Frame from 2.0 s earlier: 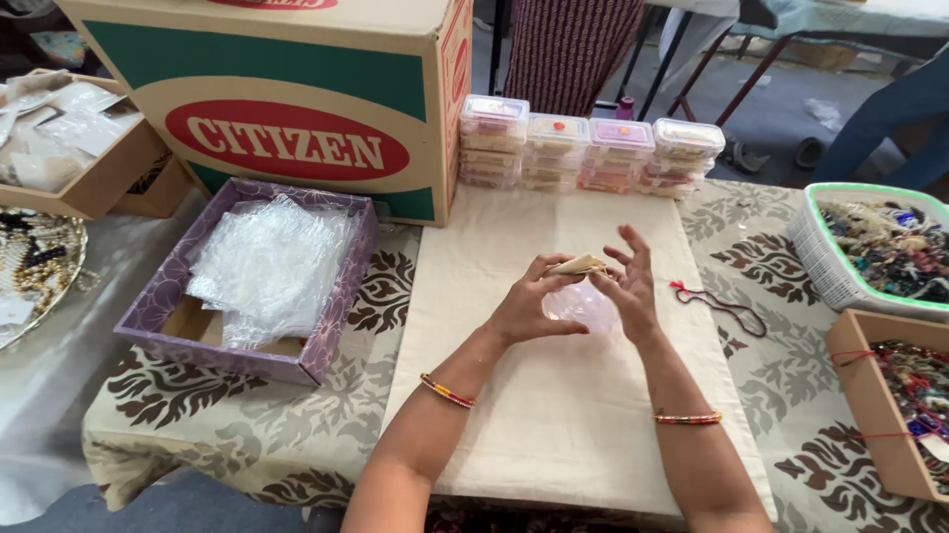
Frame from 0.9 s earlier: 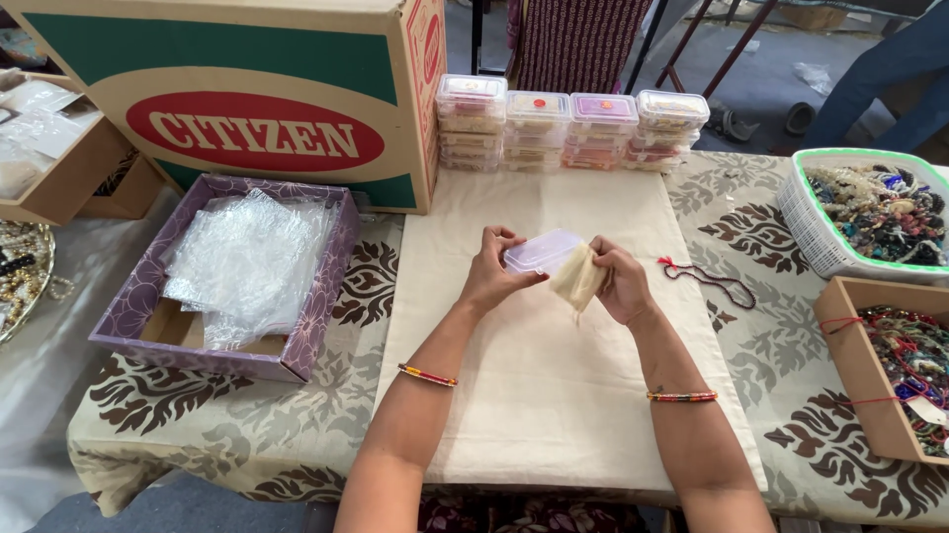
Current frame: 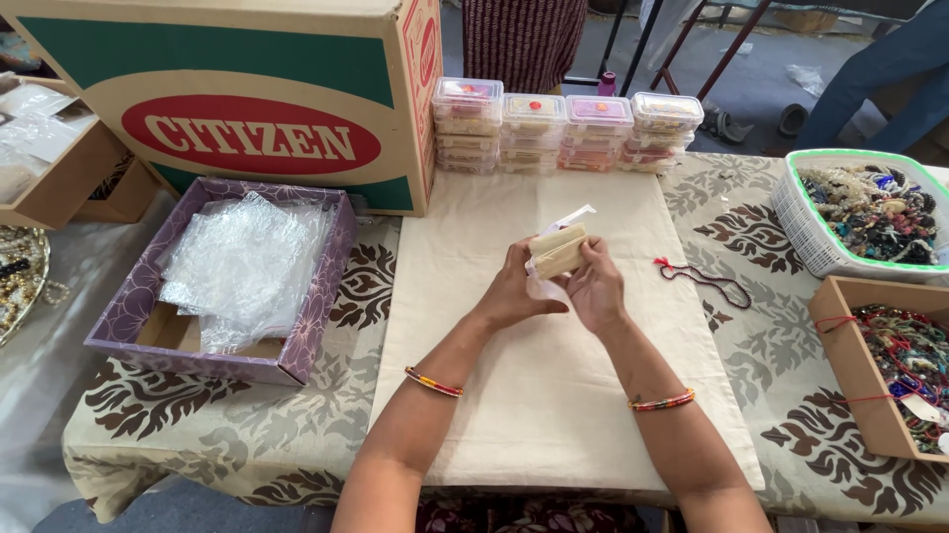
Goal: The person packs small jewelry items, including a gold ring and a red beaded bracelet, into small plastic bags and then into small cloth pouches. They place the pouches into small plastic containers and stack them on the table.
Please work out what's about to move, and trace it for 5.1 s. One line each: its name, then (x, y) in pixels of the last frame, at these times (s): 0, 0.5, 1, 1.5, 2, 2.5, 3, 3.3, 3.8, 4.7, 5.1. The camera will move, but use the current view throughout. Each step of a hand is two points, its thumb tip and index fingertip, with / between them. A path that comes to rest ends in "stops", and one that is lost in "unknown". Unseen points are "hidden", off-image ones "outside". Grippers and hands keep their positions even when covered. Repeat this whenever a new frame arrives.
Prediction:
cream cloth pouch: (559, 252) (588, 243) (561, 251) (549, 274) (542, 270) (540, 269) (555, 277) (557, 277) hidden hidden hidden
left hand: (564, 308)/(538, 240) (542, 288)/(530, 235) (531, 305)/(531, 231) (547, 295)/(543, 260) (538, 283)/(526, 259) (530, 271)/(527, 263) (540, 276)/(538, 270) (540, 281)/(534, 272) (546, 289)/(539, 279) (547, 282)/(537, 255) (546, 282)/(542, 261)
right hand: (590, 243)/(578, 242) (608, 247)/(621, 229) (573, 253)/(586, 241) (567, 275)/(559, 265) (554, 285)/(555, 279) (547, 292)/(549, 282) (621, 157)/(567, 162) (704, 141)/(650, 153) (558, 285)/(562, 260) (577, 283)/(591, 237) (575, 283)/(587, 237)

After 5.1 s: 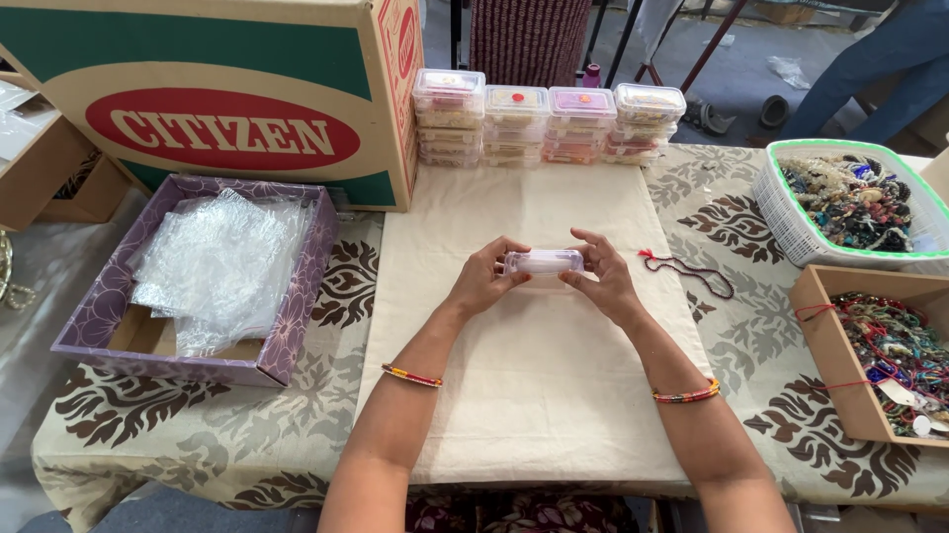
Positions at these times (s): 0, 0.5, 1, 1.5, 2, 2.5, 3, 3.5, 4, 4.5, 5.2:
small clear plastic container with hinged lid: (543, 264) (542, 266) (550, 94) (515, 74) (518, 83) stops
red beaded strand: hidden hidden hidden hidden hidden (837, 306) (864, 288) (931, 125) (565, 311) (620, 281) (547, 318)
cream-gold beaded strand: hidden hidden hidden hidden hidden hidden hidden (838, 294) (630, 300) (604, 297) (580, 193)
left hand: (532, 275)/(527, 254) (527, 271)/(523, 255) (539, 271)/(522, 224) (535, 269)/(529, 246) (533, 280)/(529, 259) (529, 285)/(527, 266) (531, 286)/(529, 272) (531, 288)/(530, 273) (559, 298)/(559, 282) (573, 336)/(581, 297) (564, 302)/(534, 218)
right hand: (560, 275)/(572, 229) (561, 274)/(560, 249) (576, 118)/(578, 97) (535, 96)/(540, 78) (731, 224)/(734, 217) (890, 353)/(900, 346) (887, 263)/(879, 260) outside (633, 251)/(625, 249) (633, 257)/(628, 251) (602, 143)/(594, 125)

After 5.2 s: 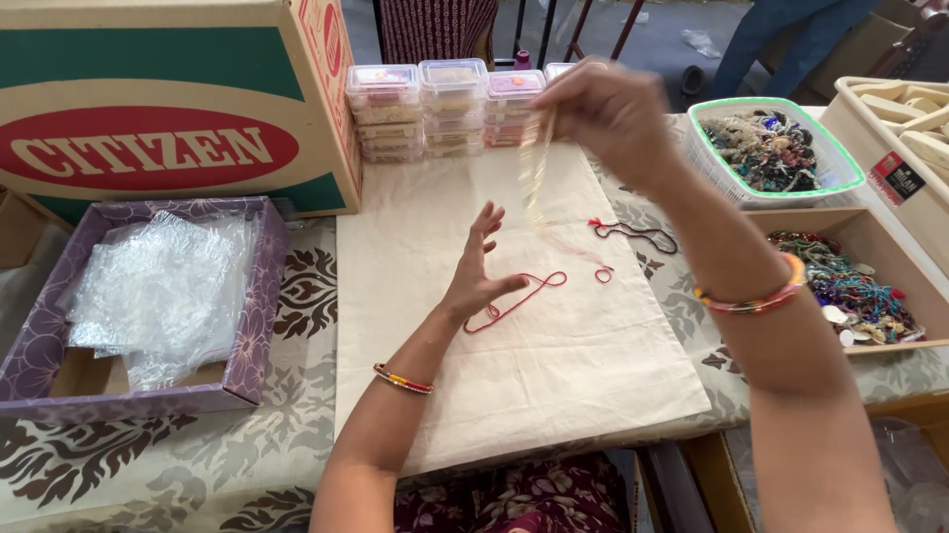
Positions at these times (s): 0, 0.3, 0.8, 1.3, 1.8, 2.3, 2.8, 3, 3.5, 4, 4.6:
dark beaded strand with red tassel: (636, 234) (636, 234) (636, 234) (636, 234) (636, 234) (660, 293) hidden hidden hidden hidden hidden
red beaded strand: (517, 298) (493, 299) (600, 289) (628, 298) (628, 298) (624, 311) (787, 282) stops
cream-gold beaded strand: (534, 170) (420, 267) (404, 251) (461, 268) (472, 259) (473, 253) (439, 229) (459, 236) (490, 249) (488, 252) (497, 245)
left hand: (531, 280)/(492, 203) (437, 214)/(460, 197) (427, 212)/(442, 202) (518, 268)/(490, 258) (510, 268)/(495, 233) (509, 273)/(500, 262) (509, 249)/(492, 253) (535, 240)/(534, 246) (486, 216)/(490, 214) (488, 214)/(496, 211) (492, 215)/(496, 226)
right hand: (548, 120)/(539, 103) (507, 274)/(497, 243) (665, 264)/(655, 250) (690, 266)/(685, 236) (557, 225)/(564, 191) (675, 327)/(665, 315) (813, 220)/(829, 202) (577, 236)/(570, 198) (498, 253)/(497, 249) (501, 246)/(500, 242) (497, 206)/(496, 197)

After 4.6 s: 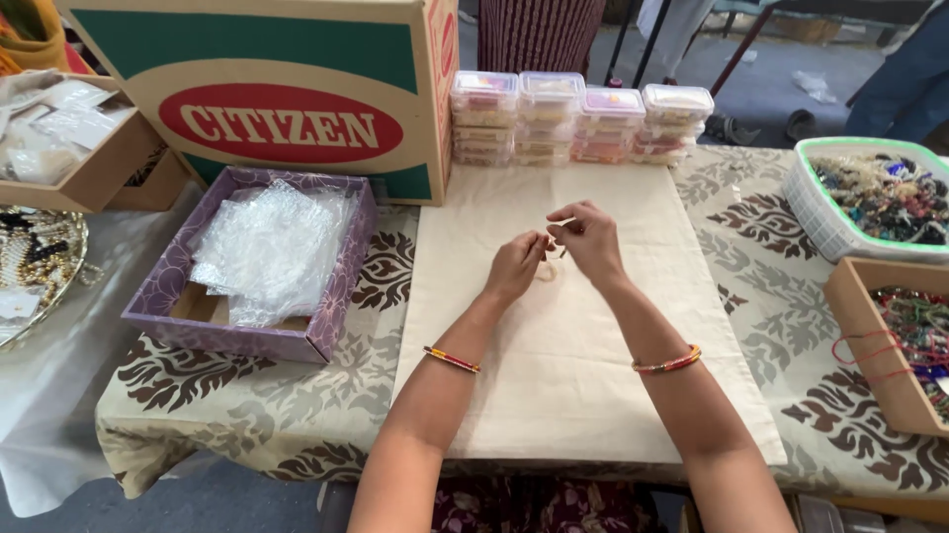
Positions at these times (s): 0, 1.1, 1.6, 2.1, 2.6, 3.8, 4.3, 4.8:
cream-gold beaded strand: (547, 262) (554, 249) (545, 219) (539, 238) (559, 247) (552, 247) (560, 240) (567, 244)
left hand: (547, 234)/(549, 245) (551, 236)/(553, 237) (541, 219)/(553, 215) (546, 243)/(545, 231) (558, 248)/(560, 251) (547, 233)/(556, 243) (519, 213)/(511, 215) (261, 244)/(262, 202)
right hand: (553, 225)/(553, 216) (557, 244)/(559, 238) (562, 231)/(568, 228) (549, 245)/(545, 240) (568, 235)/(573, 231) (567, 236)/(561, 234) (566, 236)/(572, 234) (569, 238)/(577, 237)

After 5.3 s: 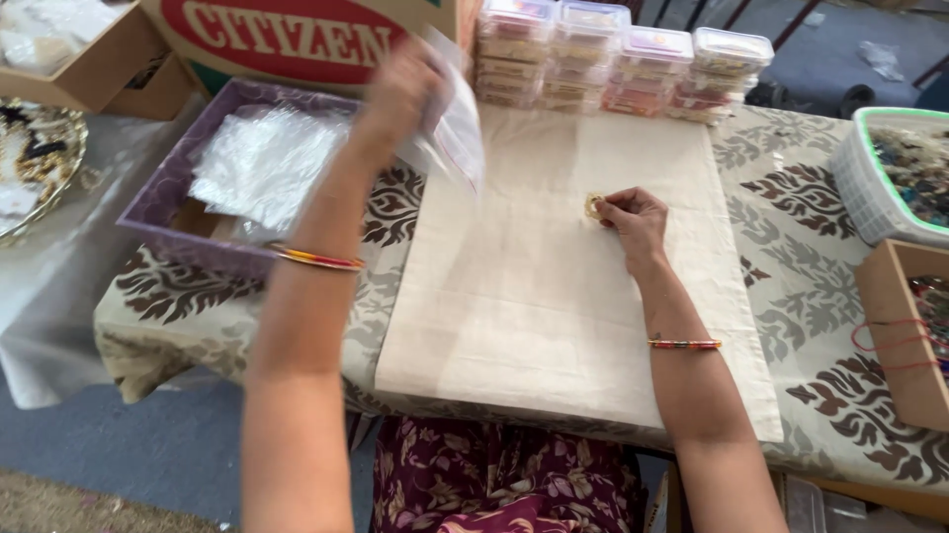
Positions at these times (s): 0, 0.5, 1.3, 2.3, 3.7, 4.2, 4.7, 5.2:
cream-gold beaded strand: (595, 207) (595, 203) (556, 231) (553, 223) (588, 208) (549, 210) (548, 238) (539, 223)
small clear zip bag: (449, 118) (537, 204) (530, 182) (533, 196) (575, 160) (562, 157) (582, 198) (575, 192)
left hand: (436, 83)/(443, 81) (573, 257)/(556, 237) (538, 209)/(537, 200) (550, 236)/(573, 205) (565, 217)/(556, 185) (538, 195)/(542, 179) (552, 213)/(553, 203) (544, 220)/(545, 211)
right hand: (599, 201)/(607, 201) (603, 198)/(609, 200) (561, 230)/(566, 226) (561, 224)/(563, 216) (607, 152)/(612, 147) (599, 154)/(612, 153) (615, 205)/(622, 189) (617, 212)/(617, 205)

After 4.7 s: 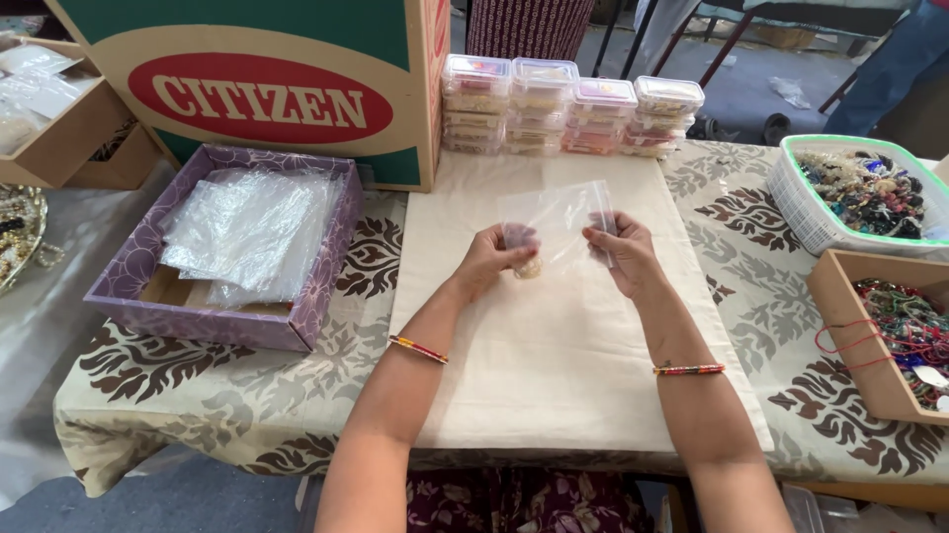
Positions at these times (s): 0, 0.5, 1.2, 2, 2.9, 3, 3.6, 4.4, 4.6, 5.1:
cream-gold beaded strand: (526, 266) (517, 253) (499, 239) (527, 273) (508, 262) (510, 262) hidden hidden hidden (555, 253)
small clear zip bag: (555, 227) (547, 221) (545, 238) (550, 240) (547, 243) (547, 246) (551, 233) (580, 250) (571, 258) (552, 257)
left hand: (528, 243)/(528, 233) (521, 250)/(521, 241) (493, 227)/(503, 227) (525, 266)/(522, 231) (512, 248)/(522, 238) (512, 248)/(521, 241) (505, 236)/(509, 229) (562, 290)/(566, 276) (563, 283)/(561, 268) (548, 253)/(546, 242)
right hand: (587, 230)/(591, 215) (589, 237)/(588, 230) (605, 240)/(586, 228) (588, 240)/(592, 241) (587, 244)/(585, 233) (586, 245)/(584, 232) (591, 247)/(585, 222) (594, 225)/(592, 217) (574, 243)/(570, 237) (550, 263)/(544, 266)

